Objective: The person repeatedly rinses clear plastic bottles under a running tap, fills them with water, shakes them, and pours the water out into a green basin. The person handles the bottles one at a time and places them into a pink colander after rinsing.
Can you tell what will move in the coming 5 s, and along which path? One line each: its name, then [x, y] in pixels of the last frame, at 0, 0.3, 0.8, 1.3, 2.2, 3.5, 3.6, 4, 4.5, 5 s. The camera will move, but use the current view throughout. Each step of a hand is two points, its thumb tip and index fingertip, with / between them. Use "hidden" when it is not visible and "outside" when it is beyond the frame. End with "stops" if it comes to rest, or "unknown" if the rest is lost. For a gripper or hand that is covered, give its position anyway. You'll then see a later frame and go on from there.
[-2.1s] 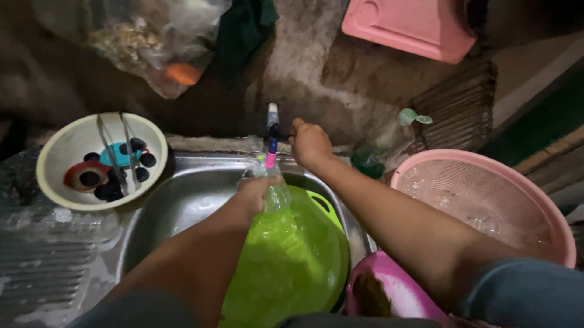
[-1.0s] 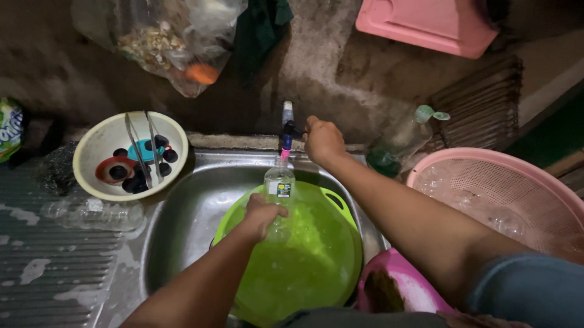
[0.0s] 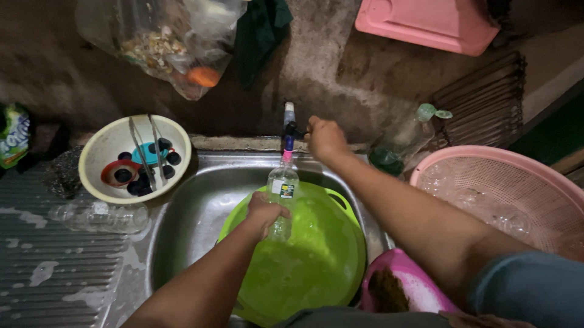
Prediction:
clear plastic bottle with black and yellow label: [281, 200] [273, 213] [298, 217] [293, 170] [300, 195] [300, 197] [298, 202] [268, 131] [297, 139] [303, 160]
left hand: [288, 214]/[272, 197] [278, 231]/[262, 206] [291, 234]/[279, 195] [240, 169]/[247, 162] [229, 206]/[271, 209] [242, 205]/[277, 215] [239, 210]/[272, 220] [272, 155]/[216, 95] [230, 164]/[220, 142] [228, 180]/[244, 188]
right hand: [306, 136]/[311, 130] [307, 129]/[317, 124] [300, 177]/[300, 154] [364, 143]/[361, 127] [329, 153]/[341, 106] [317, 158]/[327, 112] [312, 167]/[321, 117] [349, 135]/[334, 144] [375, 129]/[376, 117] [368, 119]/[369, 84]

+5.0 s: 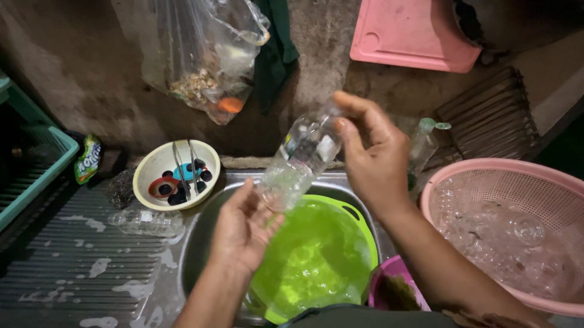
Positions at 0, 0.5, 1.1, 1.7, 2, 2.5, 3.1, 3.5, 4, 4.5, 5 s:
clear plastic bottle with black and yellow label: [301, 159] [310, 172] [304, 187] [276, 172] [280, 174] [289, 195] [271, 191] [276, 192] [278, 192] [294, 196] [400, 168]
left hand: [249, 178]/[261, 187] [325, 191]/[311, 150] [265, 183]/[301, 192] [257, 161]/[236, 143] [259, 166]/[237, 144] [255, 204]/[288, 212] [270, 178]/[240, 164] [289, 188]/[249, 157] [291, 196]/[250, 157] [317, 206]/[276, 167] [331, 205]/[302, 168]
right hand: [340, 125]/[340, 101] [323, 179]/[314, 178] [337, 128]/[329, 128] [327, 164]/[321, 166] [328, 171]/[315, 167] [311, 139]/[309, 128] [322, 189]/[311, 188] [311, 208]/[306, 208] [307, 216]/[300, 197] [299, 224]/[293, 158] [403, 178]/[417, 129]

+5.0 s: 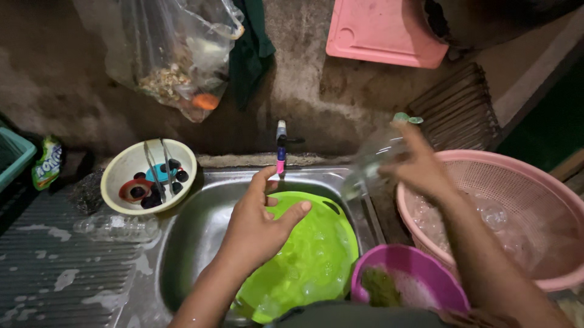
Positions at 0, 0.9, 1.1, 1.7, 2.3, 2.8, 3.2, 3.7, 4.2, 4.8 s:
clear plastic bottle with black and yellow label: [376, 164] [465, 183] [468, 176] hidden hidden hidden hidden hidden hidden hidden
clear plastic bottle with round base: [493, 217] [493, 217] [493, 217] [493, 217] [540, 226] outside outside outside outside outside
left hand: [307, 207]/[277, 169] [306, 210]/[282, 180] [304, 213]/[281, 184] [311, 213]/[289, 186] [429, 206]/[423, 172] [487, 220]/[481, 187] [482, 205]/[468, 183] [471, 203]/[460, 168] [491, 188]/[480, 159] [550, 214]/[562, 181]
right hand: [379, 174]/[391, 124] [446, 193]/[489, 163] [457, 180]/[492, 166] [444, 197]/[452, 186] [480, 211]/[515, 187] [496, 235]/[530, 213] [499, 232]/[529, 208] [483, 227]/[515, 195] [515, 216]/[539, 191] [556, 238]/outside

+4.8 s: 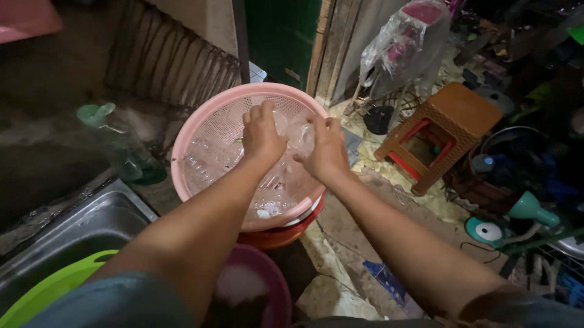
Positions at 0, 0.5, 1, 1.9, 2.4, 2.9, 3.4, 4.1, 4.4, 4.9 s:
clear plastic bottle with round base: [307, 138] [304, 154] hidden hidden hidden hidden hidden hidden hidden hidden
left hand: [285, 137]/[273, 104] [291, 148]/[285, 116] [287, 146]/[281, 119] outside unknown
right hand: [295, 159]/[310, 120] [298, 175]/[304, 140] [296, 161]/[304, 128] outside outside outside outside outside outside outside

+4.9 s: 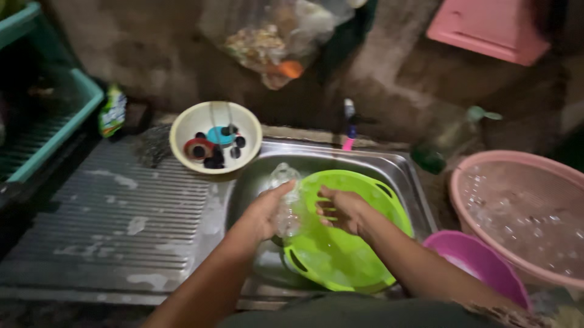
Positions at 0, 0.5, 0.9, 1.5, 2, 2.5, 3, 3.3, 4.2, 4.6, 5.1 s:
clear plastic bottle with white label: [287, 200] [293, 210] [297, 213] [299, 207] [321, 198] [331, 194] [339, 183] [341, 183] [341, 183] [340, 183] [337, 193]
left hand: [291, 182]/[296, 190] [291, 182]/[304, 197] [300, 182]/[312, 189] [302, 183]/[305, 197] [324, 176]/[331, 189] [341, 199]/[330, 193] [349, 190]/[332, 177] [350, 187]/[333, 175] [353, 185]/[338, 176] [351, 185]/[340, 177] [345, 198]/[331, 182]
right hand: [323, 188]/[319, 198] [351, 233]/[342, 239] [315, 178]/[307, 189] [364, 220]/[353, 221] [325, 167]/[324, 172] [365, 132]/[372, 115] [368, 132]/[369, 123] [367, 133]/[368, 125] [370, 135]/[369, 125] [372, 133]/[368, 124] [377, 125]/[372, 119]

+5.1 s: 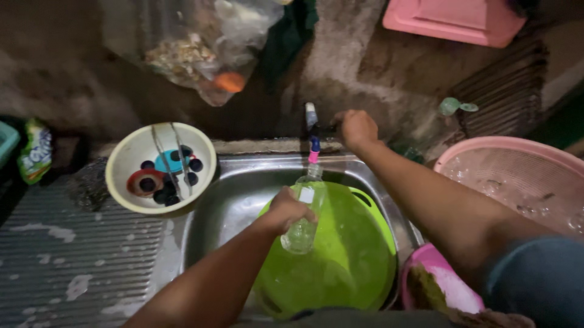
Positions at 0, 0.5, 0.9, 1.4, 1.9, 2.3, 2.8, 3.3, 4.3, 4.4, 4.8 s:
clear plastic bottle with white label: [304, 211] [301, 217] [283, 193] [289, 186] [286, 195] [277, 187] [284, 177] [277, 200] [291, 178] [291, 182] [278, 213]
black tap handle: [326, 128] [320, 141] [320, 141] [320, 141] [320, 141] [320, 141] [320, 141] hidden hidden hidden hidden
left hand: [312, 218]/[297, 199] [312, 224]/[298, 191] [226, 188]/[263, 185] [285, 142]/[245, 120] [222, 189]/[274, 193] [207, 171]/[224, 172] [281, 164]/[229, 130] [213, 206]/[258, 199] [250, 177]/[210, 147] [211, 174]/[223, 166] [241, 206]/[269, 206]
right hand: [341, 130]/[334, 123] [302, 175]/[308, 157] [330, 146]/[335, 125] [327, 197]/[310, 193] [334, 145]/[339, 121] [340, 153]/[347, 138] [329, 186]/[312, 183] [319, 155]/[328, 124] [354, 155]/[344, 153] [361, 136]/[360, 125] [317, 158]/[313, 128]

